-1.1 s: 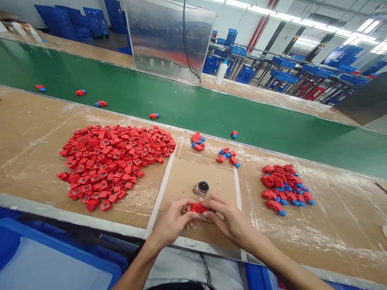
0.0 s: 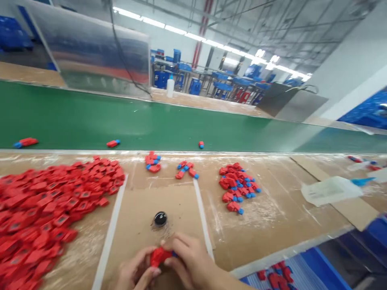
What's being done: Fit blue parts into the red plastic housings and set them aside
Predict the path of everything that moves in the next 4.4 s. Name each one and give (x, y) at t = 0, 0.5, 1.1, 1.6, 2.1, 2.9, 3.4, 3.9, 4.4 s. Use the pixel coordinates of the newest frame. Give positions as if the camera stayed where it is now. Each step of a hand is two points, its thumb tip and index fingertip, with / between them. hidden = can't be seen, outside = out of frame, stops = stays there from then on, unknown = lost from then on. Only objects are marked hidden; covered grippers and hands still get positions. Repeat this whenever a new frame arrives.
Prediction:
red part with blue tip: (165, 254) (243, 163) (239, 164) (236, 164) stops
red housing: hidden hidden (109, 204) (111, 233) (130, 265) (154, 252) (158, 257) (156, 256) (158, 260)
red part with blue tip: (201, 145) (201, 145) (209, 145) (213, 191) (195, 226) (171, 223) (171, 224) (166, 238) (165, 255)
right hand: (168, 263)/(160, 258) (244, 164)/(239, 162) (205, 144)/(208, 143) (213, 192)/(209, 183) (196, 229)/(191, 215) (172, 225)/(168, 222) (171, 226)/(167, 223) (169, 241)/(160, 237) (168, 259)/(158, 252)

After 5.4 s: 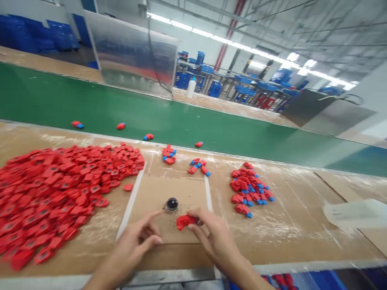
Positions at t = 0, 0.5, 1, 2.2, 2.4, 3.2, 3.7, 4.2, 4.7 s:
red part with blue tip: (190, 219) (257, 169) hidden hidden hidden hidden hidden hidden hidden
red housing: (128, 188) (128, 184) (125, 192) (155, 227) (155, 228) (162, 232) (163, 236) stops
red part with blue tip: (199, 144) (199, 144) (208, 148) (189, 200) (190, 201) (189, 201) (183, 219) (182, 223) (174, 230)
left hand: (159, 227)/(161, 211) (131, 185)/(130, 189) (126, 194)/(125, 188) (162, 232)/(162, 219) (161, 232)/(162, 220) (168, 238)/(167, 232) (167, 242)/(171, 232) (168, 243)/(174, 231) (162, 241)/(167, 242)
right hand: (197, 220)/(191, 214) (263, 168)/(260, 168) (208, 148)/(205, 145) (186, 208)/(183, 202) (184, 209)/(181, 204) (182, 209)/(178, 205) (176, 229)/(171, 222) (174, 236)/(169, 230) (169, 238)/(163, 239)

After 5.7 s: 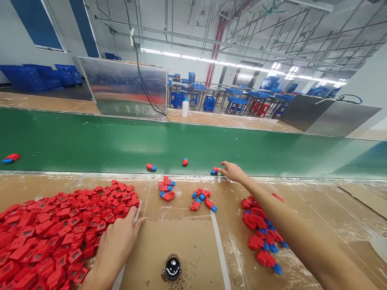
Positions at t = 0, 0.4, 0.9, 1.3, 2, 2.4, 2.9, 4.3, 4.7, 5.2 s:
red housing: hidden hidden (135, 214) outside outside outside outside (251, 213) hidden hidden
red part with blue tip: (215, 171) (223, 171) (230, 214) (218, 263) (192, 269) (187, 270) (190, 283) (257, 207) hidden hidden
red part with blue tip: (151, 168) (151, 168) (151, 168) (151, 168) (151, 168) (151, 168) (151, 168) (151, 168) (151, 168) (216, 167)
left hand: (139, 217)/(135, 213) (135, 221)/(130, 216) (142, 220)/(137, 224) outside/(142, 275) outside outside outside outside/(115, 273) unknown
right hand: (220, 169)/(222, 167) (219, 174)/(221, 171) (231, 223)/(226, 216) (220, 279)/(212, 268) (189, 288)/(181, 280) (186, 289)/(177, 284) outside (257, 219)/(252, 214) (247, 166)/(246, 163) (213, 168)/(214, 167)

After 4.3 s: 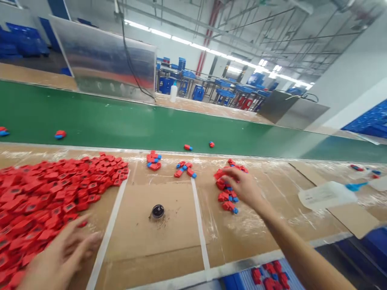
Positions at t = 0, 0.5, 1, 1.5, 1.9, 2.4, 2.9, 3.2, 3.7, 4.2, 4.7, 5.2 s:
red part with blue tip: (188, 147) (188, 147) (195, 145) (185, 160) (189, 204) (171, 219) (154, 225) (150, 227) (143, 233) (148, 250) (145, 253) (145, 254)
red housing: hidden hidden hidden (84, 233) (123, 234) (154, 240) (153, 240) (153, 244) (153, 244) (152, 247) (152, 250) (152, 252)
right hand: (222, 178)/(219, 176) (222, 147)/(222, 145) (194, 149)/(196, 148) (186, 163)/(184, 163) (194, 204)/(187, 195) (180, 216)/(177, 205) (167, 219)/(161, 215) (165, 220)/(159, 217) (164, 225)/(157, 219) (161, 245)/(153, 238) (162, 249)/(154, 250) (161, 251)/(156, 255)

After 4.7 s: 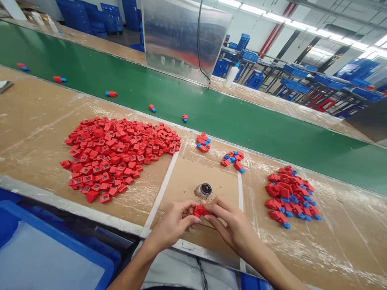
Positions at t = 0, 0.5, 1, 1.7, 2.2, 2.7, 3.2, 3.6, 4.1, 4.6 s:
red part with blue tip: (205, 210) (203, 213) (209, 215) (315, 182) hidden hidden hidden hidden hidden hidden
red housing: hidden hidden hidden (153, 161) (157, 171) (192, 201) (191, 202) (199, 209) (197, 211) (196, 214)
red part with blue tip: (239, 167) (239, 167) (239, 167) (239, 167) (237, 161) (228, 184) (216, 189) (216, 188) (207, 207) (203, 213)
left hand: (201, 218)/(205, 213) (197, 220)/(204, 218) (196, 216)/(197, 197) (156, 157)/(154, 161) (160, 173)/(156, 171) (196, 205)/(195, 202) (194, 209)/(194, 201) (201, 216)/(200, 211) (201, 219)/(204, 210) (198, 222)/(205, 214)
right hand: (209, 215)/(201, 212) (207, 215)/(201, 217) (214, 214)/(208, 211) (322, 184)/(317, 182) (236, 163)/(236, 158) (232, 186)/(226, 184) (218, 192)/(213, 187) (219, 191)/(214, 185) (211, 212)/(205, 203) (209, 216)/(201, 217)

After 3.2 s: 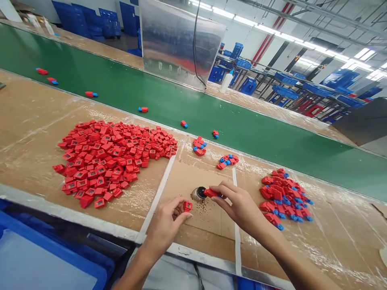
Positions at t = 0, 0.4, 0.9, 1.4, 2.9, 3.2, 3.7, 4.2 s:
red housing: (187, 206) (195, 213) (193, 215) (192, 218) hidden hidden hidden hidden
red part with blue tip: (212, 193) (212, 191) (203, 211) (200, 217) hidden hidden hidden hidden
red housing: hidden hidden hidden hidden hidden (132, 178) (159, 190) (188, 206)
red part with blue tip: (216, 134) (216, 134) (216, 134) (216, 134) (244, 141) (245, 150) (248, 152) (221, 192)
left hand: (191, 213)/(191, 205) (198, 220)/(197, 215) (197, 223)/(200, 214) (194, 226)/(201, 218) unknown
right hand: (214, 196)/(209, 191) (215, 194)/(210, 189) (207, 216)/(201, 207) (205, 220)/(198, 221) (247, 141)/(250, 138) (245, 147)/(247, 147) (245, 155)/(244, 153) (220, 195)/(215, 188)

